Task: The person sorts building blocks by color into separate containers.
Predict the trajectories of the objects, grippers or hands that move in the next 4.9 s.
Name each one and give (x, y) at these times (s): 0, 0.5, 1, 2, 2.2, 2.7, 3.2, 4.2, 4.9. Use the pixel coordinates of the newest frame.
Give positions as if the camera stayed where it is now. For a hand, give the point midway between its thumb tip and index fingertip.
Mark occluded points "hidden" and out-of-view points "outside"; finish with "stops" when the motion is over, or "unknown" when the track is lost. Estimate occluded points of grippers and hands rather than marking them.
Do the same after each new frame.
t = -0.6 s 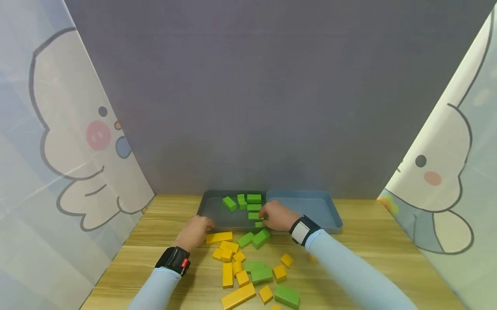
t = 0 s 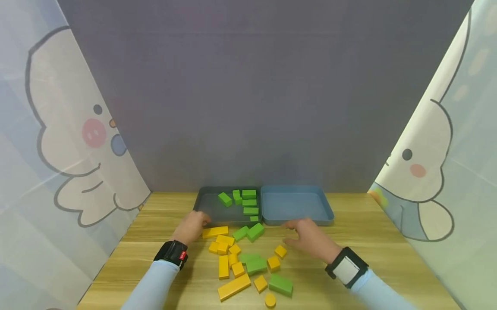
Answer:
green rectangular block: (281, 285) (281, 285) (281, 283) (281, 283) (281, 283) (279, 256) (265, 212) (239, 197) (236, 203)
right hand: (283, 240) (285, 285) (284, 295) (281, 301) (280, 300) (278, 266) (262, 221) (242, 207) (237, 211)

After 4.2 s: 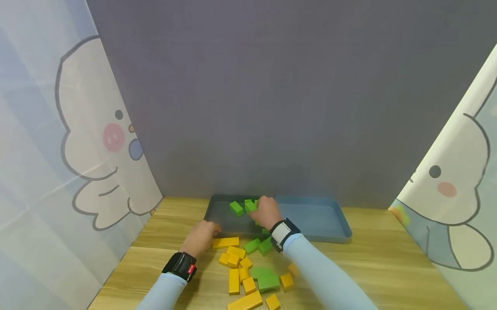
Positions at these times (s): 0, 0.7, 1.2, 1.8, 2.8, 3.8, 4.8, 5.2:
green rectangular block: (252, 207) (248, 213) (246, 215) (242, 225) stops
right hand: (255, 218) (249, 222) (248, 220) (253, 217) (286, 230) (263, 258) stops

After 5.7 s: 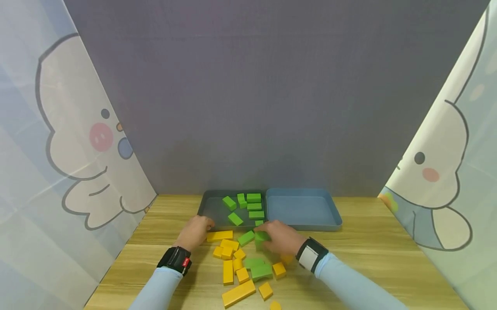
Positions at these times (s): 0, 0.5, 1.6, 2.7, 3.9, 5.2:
green rectangular block: (262, 237) (257, 207) (241, 201) (237, 209) (240, 214) (240, 214)
right hand: (257, 242) (251, 211) (241, 205) (238, 213) (250, 207) (257, 276)

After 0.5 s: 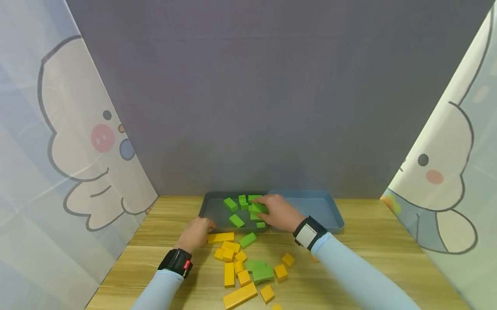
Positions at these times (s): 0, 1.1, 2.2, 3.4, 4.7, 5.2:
green rectangular block: (259, 208) (243, 203) (238, 211) (242, 215) stops
right hand: (253, 213) (242, 207) (239, 215) (251, 209) (258, 279) (257, 284)

